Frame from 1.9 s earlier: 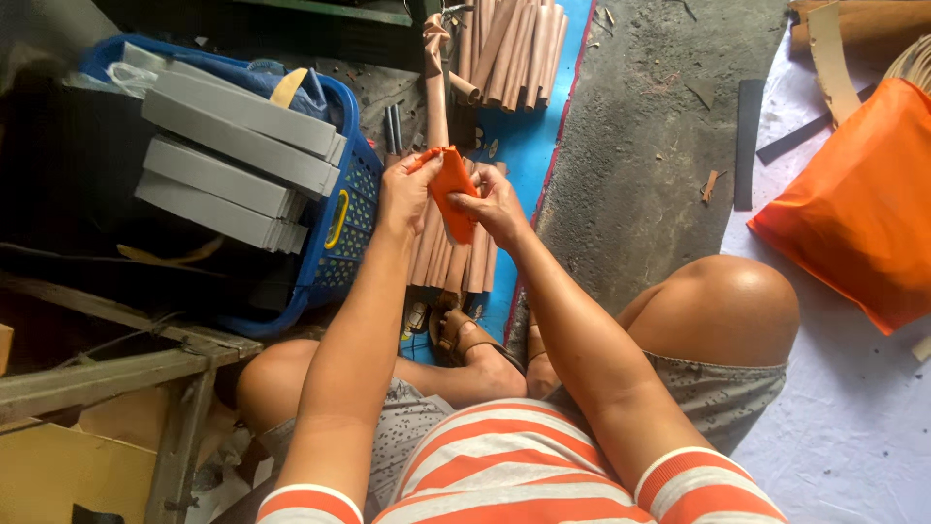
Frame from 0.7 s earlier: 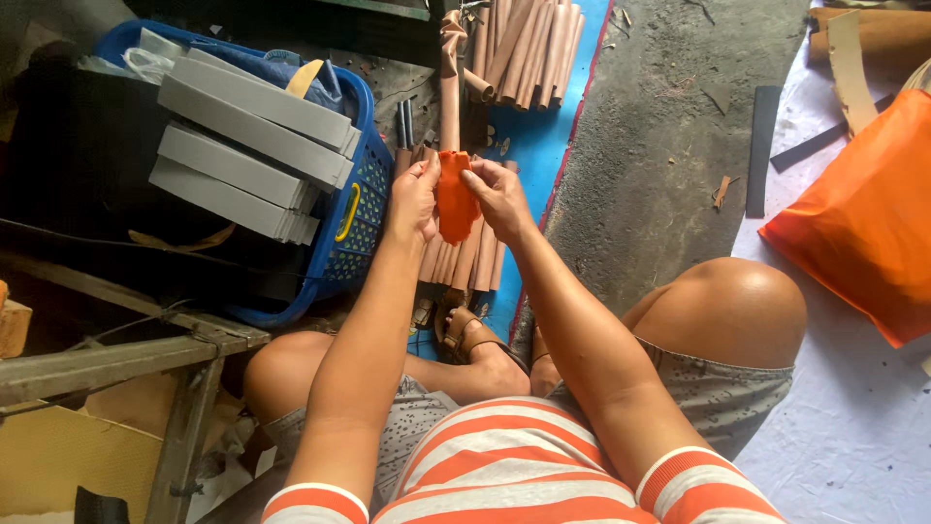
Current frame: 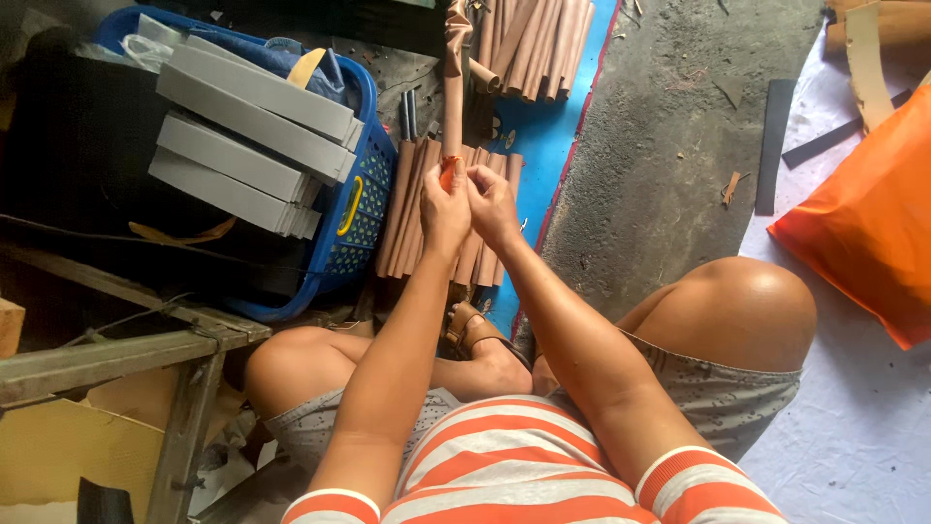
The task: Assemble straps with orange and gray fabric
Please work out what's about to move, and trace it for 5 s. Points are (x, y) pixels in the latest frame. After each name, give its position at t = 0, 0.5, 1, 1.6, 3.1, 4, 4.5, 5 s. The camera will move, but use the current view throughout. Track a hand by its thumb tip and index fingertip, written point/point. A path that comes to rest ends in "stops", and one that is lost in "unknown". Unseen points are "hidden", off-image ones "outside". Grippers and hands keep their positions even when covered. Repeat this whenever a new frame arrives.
orange fabric piece on a wire: (449, 173) (443, 223) (429, 238) hidden hidden (415, 183) stops
tan strap sleeve: (454, 82) (446, 90) (445, 98) (419, 185) (385, 263) (373, 276) (374, 280) (388, 266)
gray strip: hidden (461, 269) (443, 286) (428, 266) (396, 345) hidden hidden hidden
left hand: (462, 164)/(446, 166) (441, 180)/(444, 191) (449, 208)/(442, 215) (432, 283)/(433, 289) (401, 352)/(404, 364) (388, 350)/(391, 329) (392, 351)/(391, 348) (390, 348)/(390, 344)
right hand: (457, 177)/(452, 180) (459, 184)/(458, 176) (452, 182)/(458, 184) (430, 265)/(442, 266) (410, 342)/(417, 344) (402, 356)/(401, 360) (399, 362)/(401, 365) (389, 314)/(401, 316)

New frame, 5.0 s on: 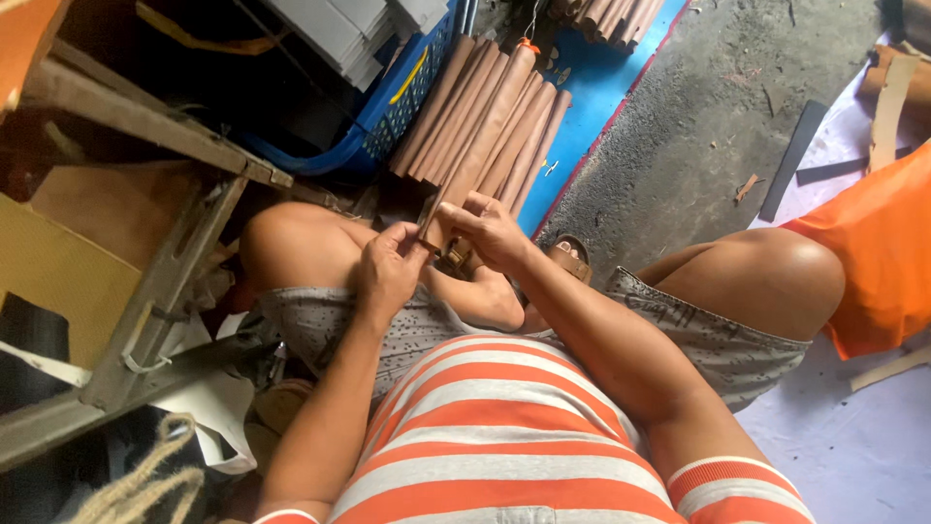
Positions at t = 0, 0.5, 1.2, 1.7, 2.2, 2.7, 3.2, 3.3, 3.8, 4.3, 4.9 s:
tan strap sleeve: (479, 146) (470, 148) (436, 209) (398, 255) (517, 186) (575, 185) (527, 226) (519, 230) (523, 233) (419, 249) (411, 255)
left hand: (432, 243)/(431, 239) (434, 232)/(434, 248) (398, 286)/(399, 307) (295, 322)/(291, 317) (494, 98)/(494, 63) (564, 190)/(587, 182) (513, 241)/(516, 224) (515, 251)/(501, 243) (521, 264)/(504, 233) (514, 233)/(518, 232) (515, 229)/(513, 213)
right hand: (438, 208)/(448, 214) (464, 136)/(472, 155) (468, 111)/(469, 138) (476, 210)/(470, 212) (578, 358)/(557, 342) (618, 195)/(612, 190) (550, 236)/(554, 230) (538, 248)/(540, 238) (560, 229)/(550, 233) (548, 231)/(545, 240) (566, 224)/(552, 218)

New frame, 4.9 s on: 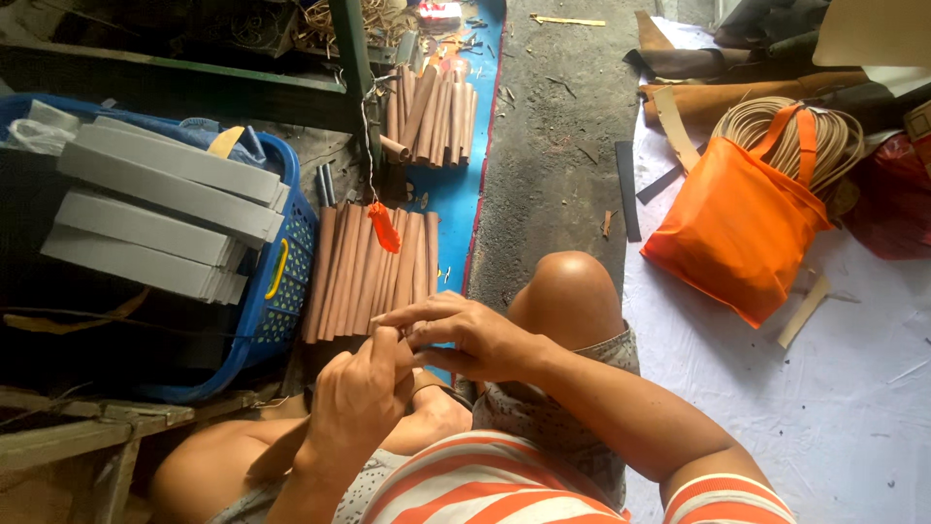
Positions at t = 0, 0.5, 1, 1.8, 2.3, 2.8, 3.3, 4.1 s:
tan strap sleeve: (298, 441) (368, 366) (343, 377) (409, 341) (454, 320) (497, 326) (498, 328) (487, 330)
left hand: (399, 363)/(390, 351) (414, 347)/(395, 336) (413, 327)/(395, 290) (402, 336)/(392, 328) (343, 344)/(337, 342) (393, 353)/(386, 362) (404, 359)/(400, 360) (371, 363)/(370, 367)
right hand: (414, 358)/(406, 353) (413, 331)/(408, 334) (418, 318)/(413, 323) (415, 321)/(406, 325) (556, 309)/(559, 292) (582, 309)/(623, 300) (582, 304)/(600, 284) (602, 295)/(601, 291)

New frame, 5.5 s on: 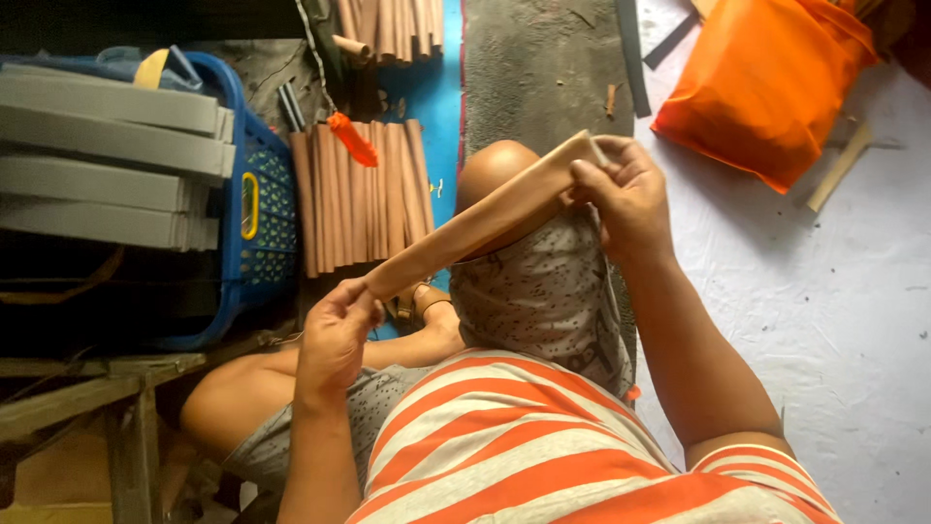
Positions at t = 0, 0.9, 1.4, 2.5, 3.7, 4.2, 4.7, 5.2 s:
left hand: (370, 288)/(378, 279) (433, 258)/(423, 255) (390, 271)/(414, 255) (408, 235)/(403, 240) (353, 253)/(342, 264) (372, 260)/(347, 243) (395, 252)/(379, 236) (370, 248)/(328, 225)
right hand: (576, 165)/(587, 142) (556, 177)/(555, 170) (555, 164)/(551, 160) (564, 188)/(568, 188) (599, 194)/(600, 187) (580, 199)/(595, 156) (579, 201)/(578, 170) (590, 199)/(606, 136)

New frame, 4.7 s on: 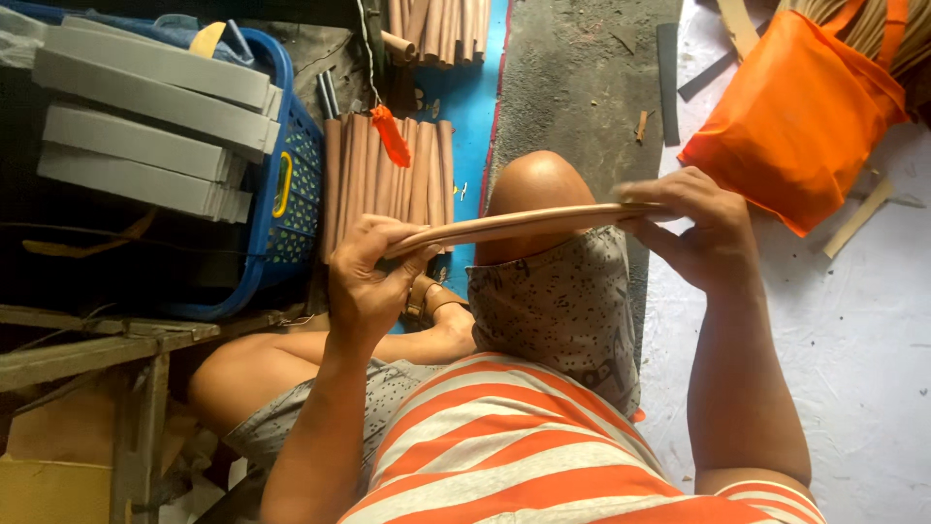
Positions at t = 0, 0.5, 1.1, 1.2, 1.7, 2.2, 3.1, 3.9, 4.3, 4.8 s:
tan strap sleeve: (524, 223) (508, 224) (508, 225) (518, 222) (541, 208) (438, 217) (543, 193) (512, 203) (534, 204) (499, 217)
left hand: (437, 245)/(425, 228) (407, 239)/(368, 211) (365, 235)/(372, 246) (364, 233)/(372, 244) (466, 223)/(470, 234) (467, 214)/(474, 195) (413, 181)/(399, 185) (354, 210)/(359, 223) (461, 230)/(454, 239) (397, 192)/(388, 171)
right hand: (622, 218)/(627, 188) (635, 217)/(657, 158) (669, 192)/(650, 209) (681, 185)/(661, 207) (603, 184)/(593, 199) (560, 266)/(562, 271) (651, 193)/(671, 174) (664, 181)/(668, 199) (603, 196)/(608, 209) (630, 216)/(647, 227)

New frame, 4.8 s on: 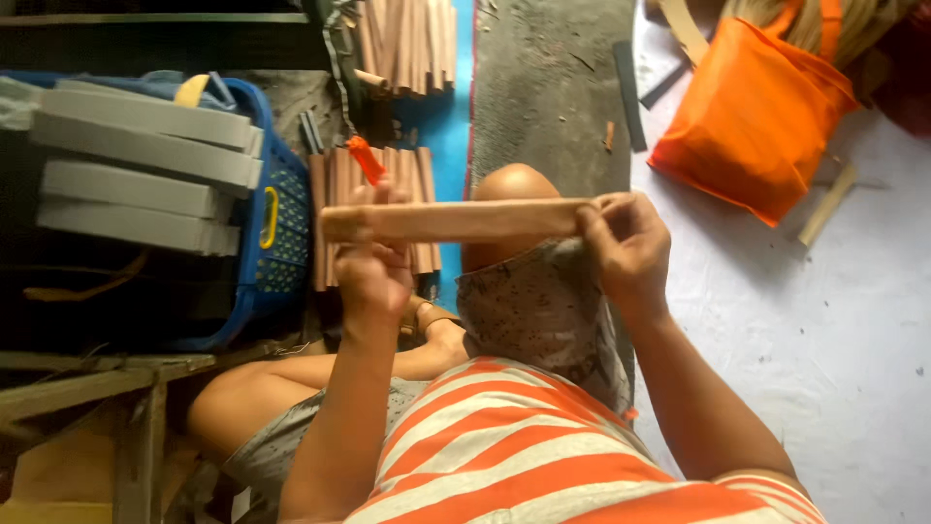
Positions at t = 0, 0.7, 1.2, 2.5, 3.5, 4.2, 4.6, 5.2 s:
orange fabric piece on a wire: (365, 160) (365, 160) (365, 160) (365, 160) (367, 156) (364, 141) (349, 112) hidden
tan strap sleeve: (465, 221) (351, 262) outside hidden hidden hidden hidden hidden
tan strap sleeve: hidden hidden hidden (414, 201) (387, 136) (401, 136) (377, 211) (365, 176)
left hand: (369, 206)/(360, 188) (264, 224)/(276, 221) (205, 259)/(244, 228) (354, 255)/(350, 254) (347, 162)/(328, 137) (354, 141)/(357, 121) (360, 110)/(349, 110) (348, 97)/(328, 103)
right hand: (585, 208)/(601, 217) (436, 288)/(464, 290) outside/(402, 20) (395, 207)/(416, 200) (366, 147)/(374, 152) (394, 127)/(392, 142) (347, 204)/(364, 215) (340, 96)/(335, 112)

